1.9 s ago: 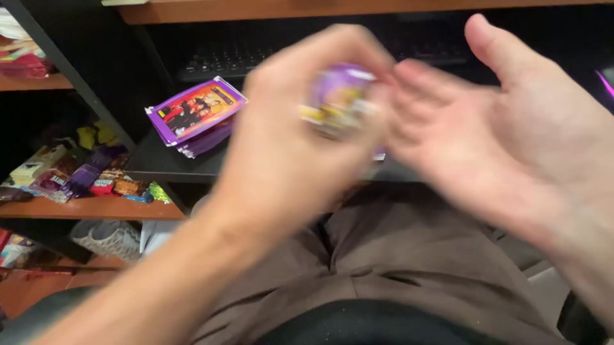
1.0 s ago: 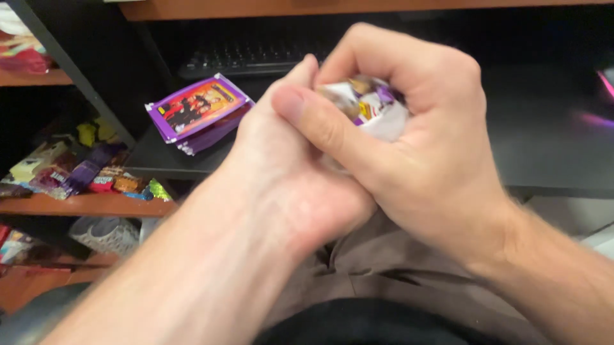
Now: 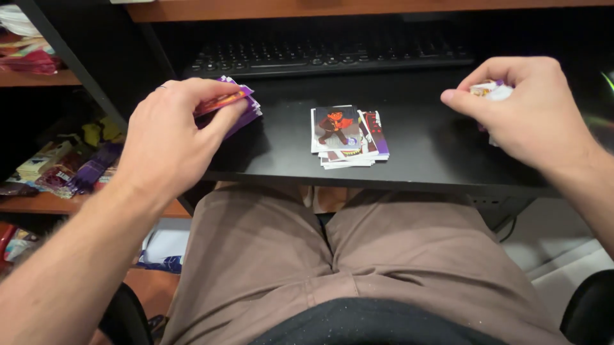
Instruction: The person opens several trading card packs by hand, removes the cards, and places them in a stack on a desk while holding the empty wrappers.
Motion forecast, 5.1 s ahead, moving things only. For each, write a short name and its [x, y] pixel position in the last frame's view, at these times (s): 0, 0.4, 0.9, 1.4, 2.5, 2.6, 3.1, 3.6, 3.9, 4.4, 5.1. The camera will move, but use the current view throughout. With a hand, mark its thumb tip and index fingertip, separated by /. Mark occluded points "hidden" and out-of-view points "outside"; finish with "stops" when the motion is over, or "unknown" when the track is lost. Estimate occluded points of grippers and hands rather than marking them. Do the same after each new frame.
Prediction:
bunch of crumpled wrappers: [492, 103] [461, 110] [418, 134] [409, 123] [516, 39] [514, 59] [486, 101] [496, 109] [467, 138] [438, 131] [431, 163]
purple card pack: [216, 100] [209, 75] [308, 70] [347, 156] [461, 26] [483, 36] [451, 71] hidden hidden hidden hidden
purple card pack: hidden [203, 101] [203, 101] [203, 101] [203, 101] [203, 101] [203, 101] [217, 84] [366, 64] [367, 142] [383, 144]
cards with red-suited figure: hidden hidden hidden hidden [403, 116] [376, 119] [342, 127] stops
left hand: [245, 101]/[243, 96] [224, 76]/[223, 79] [324, 57]/[291, 45] [350, 99]/[335, 132] [375, 100]/[348, 146] [363, 105]/[341, 149] [276, 112]/[255, 75] [250, 82]/[255, 84] [354, 21]/[339, 26] [395, 83]/[363, 114] [364, 33]/[339, 94]
right hand: [444, 95]/[457, 105] [408, 94]/[412, 100] [354, 88]/[344, 71] [352, 127]/[355, 131] [458, 28]/[495, 36] [477, 69]/[509, 73] [447, 66]/[458, 96] [460, 83]/[483, 96] [417, 113]/[394, 87] [383, 109]/[382, 111] [362, 122]/[373, 150]

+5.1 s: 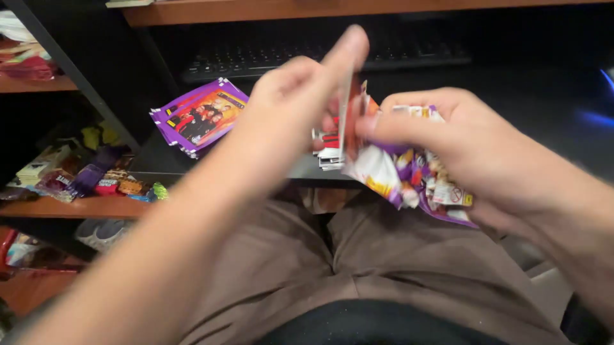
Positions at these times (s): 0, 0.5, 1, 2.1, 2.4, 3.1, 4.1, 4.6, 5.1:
bunch of crumpled wrappers: [427, 168] [520, 101] [481, 128] [428, 125] [425, 187] [523, 97] [476, 124] [445, 139] [436, 104]
purple card pack: [374, 158] [490, 65] hidden hidden hidden hidden hidden hidden hidden
purple card pack: [200, 114] [200, 114] [225, 108] [303, 138] [331, 118] [483, 33] hidden hidden hidden
purple card pack: hidden hidden hidden [181, 115] [181, 115] [181, 115] [308, 71] [357, 155] [328, 135]
cards with orange picture: [345, 115] [353, 98] [347, 137] hidden hidden hidden hidden hidden hidden
cards with blue-shirted figure: hidden hidden hidden hidden [347, 90] [349, 123] [351, 134] hidden hidden
left hand: [357, 42]/[334, 101] [335, 81]/[314, 119] [257, 120]/[238, 87] [305, 77]/[307, 96] [316, 35]/[296, 77] [338, 112]/[326, 147] [300, 33]/[266, 43] [376, 95]/[366, 114] [309, 50]/[301, 74]
right hand: [358, 127]/[370, 156] [494, 72]/[508, 72] [447, 94]/[450, 103] [388, 73]/[390, 94] [359, 77]/[326, 132] [518, 44]/[528, 51] [428, 93]/[434, 52] [381, 112]/[380, 122] [352, 91]/[362, 104]

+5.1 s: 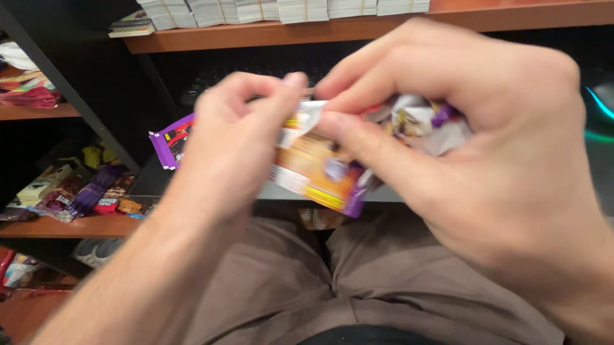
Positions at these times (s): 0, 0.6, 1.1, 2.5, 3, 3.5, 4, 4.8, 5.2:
bunch of crumpled wrappers: [422, 129] [420, 186] [485, 96] [462, 148] [443, 150] [446, 117] [420, 149] [427, 170] [465, 126]
purple card pack: [319, 161] [352, 163] [389, 71] hidden hidden hidden hidden hidden hidden
purple card pack: [176, 140] [176, 140] [176, 140] [293, 103] [369, 144] [354, 143] [297, 137] [347, 163] [372, 64]
cards with green-shirted figure: hidden [324, 140] [360, 145] [340, 155] stops
cards with red cloth picture: hidden hidden hidden hidden hidden hidden hidden [326, 151] [323, 94]
left hand: [301, 77]/[294, 99] [349, 65]/[344, 129] [341, 127]/[332, 178] [312, 71]/[281, 86] [362, 117]/[387, 93] [377, 81]/[358, 112] [278, 54]/[262, 91] [401, 53]/[347, 137] [310, 69]/[273, 113]
right hand: [342, 118]/[352, 129] [336, 151]/[313, 153] [425, 76]/[462, 92] [406, 126]/[395, 63] [386, 116]/[386, 108] [373, 116]/[373, 123] [393, 83]/[388, 88] [350, 149]/[337, 139] [421, 71]/[439, 84]

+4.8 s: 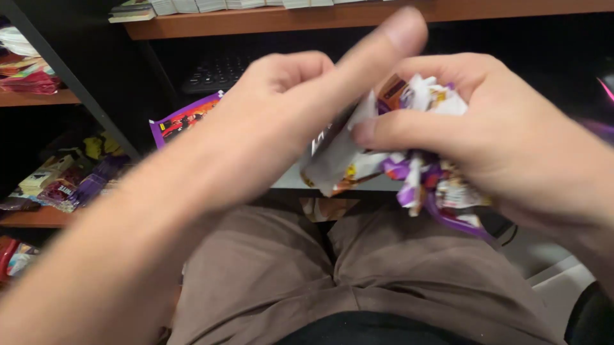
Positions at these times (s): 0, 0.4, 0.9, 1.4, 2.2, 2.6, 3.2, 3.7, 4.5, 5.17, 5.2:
bunch of crumpled wrappers: [432, 158] [472, 113] [501, 116] [465, 162] [485, 120] [470, 125] [446, 144] [416, 153] [407, 188] [496, 104] [497, 104]
purple card pack: [350, 149] [378, 44] [504, 69] hidden hidden hidden hidden hidden hidden hidden hidden
purple card pack: [184, 119] [184, 119] [184, 119] [184, 119] [211, 119] [197, 113] [283, 72] [330, 170] [318, 185] [461, 85] [465, 81]
cards with red cloth picture: [328, 139] [326, 79] [346, 148] [344, 145] [342, 141] [342, 141] [342, 141] hidden hidden hidden hidden
cards with dark purple picture: hidden hidden hidden hidden hidden hidden hidden hidden [311, 129] [360, 121] [359, 122]
loose stack of trading cards: [352, 167] [352, 167] [352, 167] [345, 150] stops
left hand: [408, 34]/[350, 123] [313, 52]/[274, 97] [344, 135]/[304, 156] [346, 183]/[308, 113] [228, 141]/[218, 111] [200, 118]/[212, 110] [272, 40]/[266, 50] [343, 105]/[333, 127] [349, 81]/[321, 100] [355, 108]/[322, 144] [355, 106]/[325, 142]
right hand: [353, 136]/[340, 127] [428, 57]/[446, 70] [484, 99]/[492, 102] [427, 158]/[410, 146] [433, 94]/[471, 112] [428, 103]/[461, 122] [396, 96]/[376, 65] [349, 140]/[353, 138] [327, 134]/[313, 166] [469, 92]/[481, 96] [471, 94]/[480, 95]

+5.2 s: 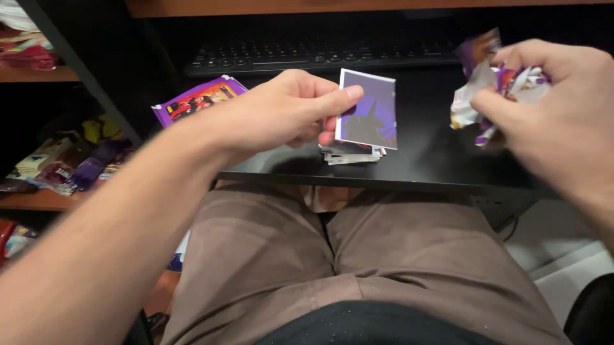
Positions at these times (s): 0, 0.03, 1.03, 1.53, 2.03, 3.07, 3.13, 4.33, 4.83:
bunch of crumpled wrappers: [507, 96] [507, 96] [481, 119] [447, 133] [425, 104] [465, 126] [470, 116] [484, 119] [495, 115]
purple card pack: [196, 103] [196, 103] [208, 98] [357, 77] [328, 126] [394, 77] [389, 65] [458, 72] [463, 74]
purple card pack: hidden hidden hidden [171, 111] [171, 111] [171, 111] [171, 111] [210, 101] [255, 55]
cards with dark purple picture: [367, 109] [366, 110] [347, 126] hidden hidden hidden hidden hidden hidden
cards with black and red picture: hidden hidden hidden hidden hidden [370, 115] [372, 110] [352, 127] [352, 127]
left hand: [363, 95]/[328, 131] [364, 93]/[331, 130] [236, 99]/[232, 99] [340, 3]/[318, 6] [321, 53]/[315, 79] [362, 96]/[331, 136] [359, 93]/[325, 135] [227, 103]/[227, 105] [261, 14]/[242, 29]
right hand: [479, 83]/[492, 87] [481, 85]/[490, 86] [442, 99]/[462, 83] [390, 83]/[357, 90] [369, 90]/[386, 103] [401, 98]/[436, 109] [404, 97]/[436, 100] [444, 82]/[468, 118] [464, 88]/[444, 58]

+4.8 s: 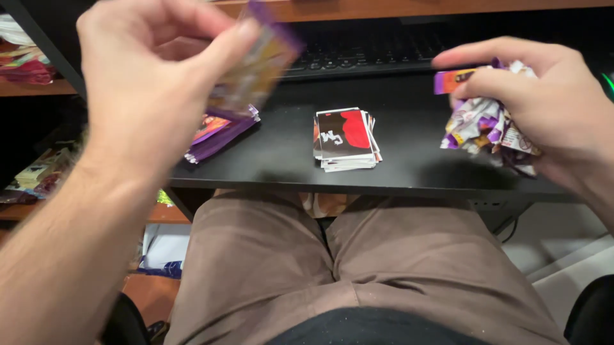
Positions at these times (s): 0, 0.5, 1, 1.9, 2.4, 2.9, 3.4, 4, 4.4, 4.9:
bunch of crumpled wrappers: [489, 120] [485, 96] [481, 89] [471, 156] [471, 110] [544, 57] [567, 96] [507, 107] [492, 111] [478, 94]
purple card pack: [251, 65] [373, 57] [387, 122] [378, 112] [409, 52] [427, 11] [560, 27] hidden hidden hidden
purple card pack: [216, 125] [216, 125] [216, 125] [216, 125] [216, 125] [216, 125] [216, 125] [215, 108] [217, 88] [344, 56]
cards with dark cartoon picture: hidden hidden hidden [396, 84] [383, 69] hidden [352, 133] stops
left hand: [256, 27]/[238, 42] [360, 55]/[375, 31] [403, 40]/[388, 62] [365, 17]/[357, 44] [391, 50]/[349, 114] [385, 80]/[325, 136] [343, 140]/[308, 164] [226, 114]/[233, 108] [235, 84]/[218, 90] outside
right hand: [459, 94]/[439, 64] [436, 32]/[445, 27] [410, 54]/[419, 49] [418, 86]/[358, 81] [423, 70]/[429, 60] outside/[535, 10] [587, 15]/[565, 15] [491, 96]/[507, 95] [459, 71]/[476, 77] [417, 17]/[371, 9]

